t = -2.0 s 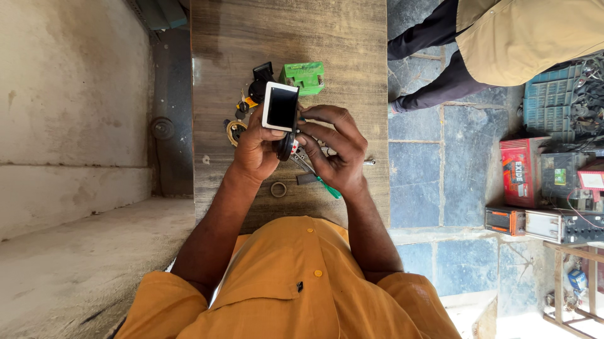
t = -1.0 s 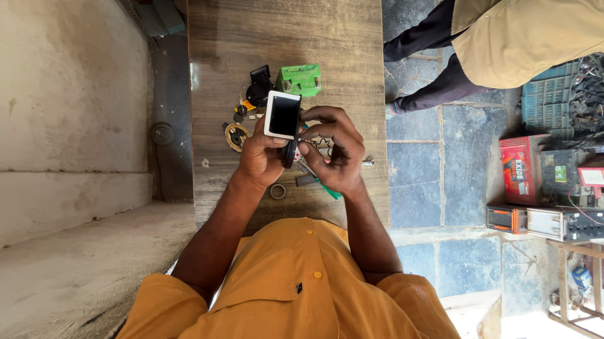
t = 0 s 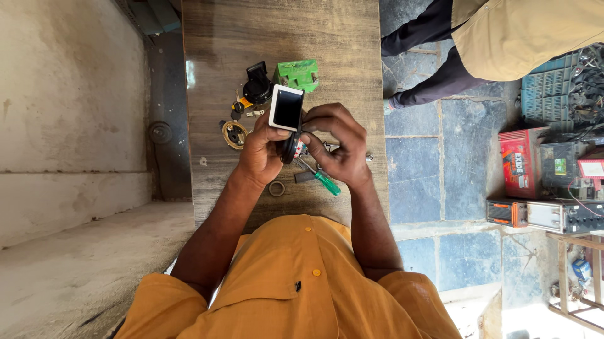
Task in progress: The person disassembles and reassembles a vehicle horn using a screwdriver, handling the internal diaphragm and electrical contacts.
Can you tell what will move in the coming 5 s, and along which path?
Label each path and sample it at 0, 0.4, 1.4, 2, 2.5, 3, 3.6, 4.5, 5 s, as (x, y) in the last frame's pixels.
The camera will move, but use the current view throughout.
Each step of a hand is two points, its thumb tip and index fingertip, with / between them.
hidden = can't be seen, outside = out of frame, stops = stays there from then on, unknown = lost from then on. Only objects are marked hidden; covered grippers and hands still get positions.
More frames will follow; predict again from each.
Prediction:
black snail horn with white-rimmed mouth: (288, 122) (287, 123) (255, 118) (246, 119) (242, 111) (252, 110) (259, 113) (268, 110) (273, 116)
green-handled screwdriver: (315, 174) (315, 174) (314, 157) (293, 143) (294, 143) (299, 148) (307, 154) (311, 165) (309, 158)
left hand: (282, 131)/(291, 112) (284, 130)/(291, 112) (269, 115)/(260, 108) (260, 115)/(250, 107) (261, 115)/(247, 103) (262, 106)/(253, 94) (273, 104)/(263, 95) (283, 105)/(273, 94) (284, 115)/(279, 103)
right hand: (299, 139)/(306, 128) (299, 137)/(304, 128) (325, 175)/(329, 161) (303, 161)/(303, 139) (302, 160)/(296, 136) (302, 164)/(312, 153) (314, 167)/(315, 157) (324, 170)/(309, 157) (312, 180)/(312, 160)

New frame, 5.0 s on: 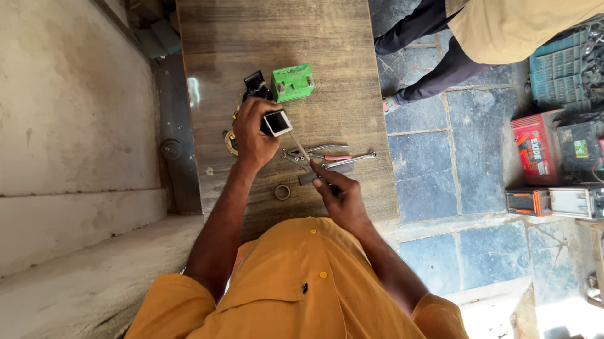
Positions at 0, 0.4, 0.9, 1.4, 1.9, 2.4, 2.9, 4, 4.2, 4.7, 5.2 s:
black snail horn with white-rimmed mouth: (273, 123) (273, 124) (293, 125) (294, 131) (274, 123) (261, 119) (260, 116) (259, 109) (263, 109) (264, 108) (269, 115)
green-handled screwdriver: (311, 162) (317, 173) (352, 122) (369, 95) (332, 108) (258, 156) (274, 165) (298, 157) (301, 150) (303, 160) (318, 160)
left hand: (284, 122)/(277, 110) (285, 118)/(278, 110) (293, 118)/(285, 103) (294, 147)/(293, 123) (282, 125)/(271, 105) (268, 118)/(258, 103) (270, 114)/(261, 103) (271, 109)/(261, 97) (276, 109)/(264, 97) (276, 107)/(263, 95) (272, 112)/(256, 98)
right hand: (315, 183)/(313, 163) (322, 176)/(314, 161) (307, 137)/(311, 125) (301, 151)/(307, 122) (322, 137)/(324, 117) (300, 176)/(296, 155) (301, 177)/(301, 159) (307, 176)/(312, 157) (312, 176)/(306, 155) (318, 170)/(306, 156) (312, 172)/(310, 166)

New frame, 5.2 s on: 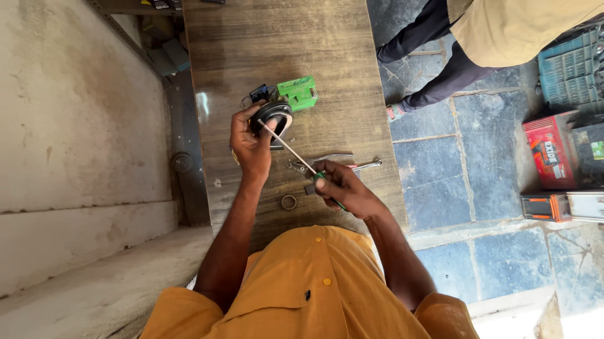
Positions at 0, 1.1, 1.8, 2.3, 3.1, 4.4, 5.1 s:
black snail horn with white-rimmed mouth: (272, 122) (260, 127) (246, 126) (242, 128) (268, 130) (283, 136) (283, 135)
green-handled screwdriver: (307, 166) (319, 124) (309, 123) stops
left hand: (274, 120)/(258, 106) (263, 120)/(240, 111) (254, 123)/(231, 116) (249, 123)/(227, 118) (289, 140)/(268, 132) (307, 150)/(284, 147) (305, 151)/(288, 149)
right hand: (315, 177)/(313, 172) (312, 132)/(317, 130) (295, 137)/(291, 135) (280, 147)/(278, 145) (296, 140)/(298, 135) (308, 154)/(306, 142) (310, 154)/(307, 139)

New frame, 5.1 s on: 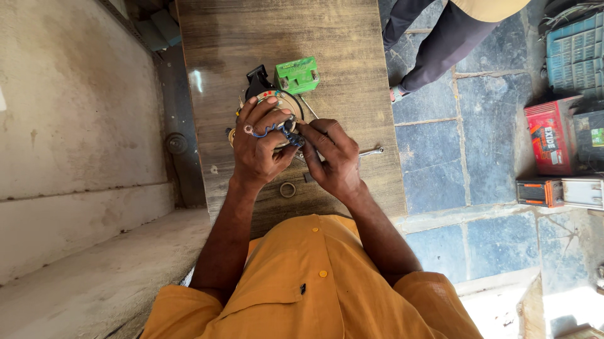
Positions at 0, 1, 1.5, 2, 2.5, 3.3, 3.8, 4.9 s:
black snail horn with white-rimmed mouth: (277, 120) (284, 122) (285, 122) (283, 121) (282, 120) (275, 122) (261, 118) (242, 107)
green-handled screwdriver: (313, 113) (313, 113) (313, 113) (313, 113) (313, 113) (320, 124) (328, 125) (294, 145)
left hand: (301, 136)/(283, 134) (309, 141)/(289, 143) (309, 144)/(290, 144) (306, 141)/(289, 142) (305, 139)/(287, 131) (268, 110)/(258, 94) (274, 114)/(258, 105) (259, 106)/(240, 98)
right hand: (305, 140)/(303, 125) (309, 140)/(312, 135) (305, 142)/(311, 136) (305, 141)/(313, 133) (306, 137)/(305, 120) (324, 136)/(334, 119) (331, 137)/(335, 118) (320, 163)/(302, 153)

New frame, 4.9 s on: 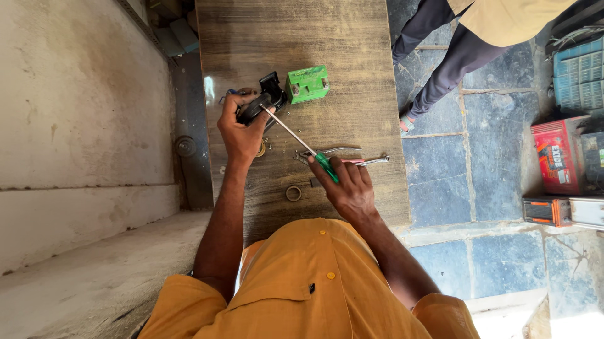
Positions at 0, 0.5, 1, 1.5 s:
black snail horn with white-rimmed mouth: (257, 110) (261, 108) (263, 107) (273, 112)
green-handled screwdriver: (307, 147) (310, 143) (311, 149) (317, 162)
left hand: (273, 110)/(256, 101) (276, 109)/(261, 92) (278, 109)/(265, 98) (286, 114)/(277, 100)
right hand: (329, 168)/(313, 157) (321, 159)/(329, 156) (327, 157)/(329, 158) (331, 165)/(318, 174)

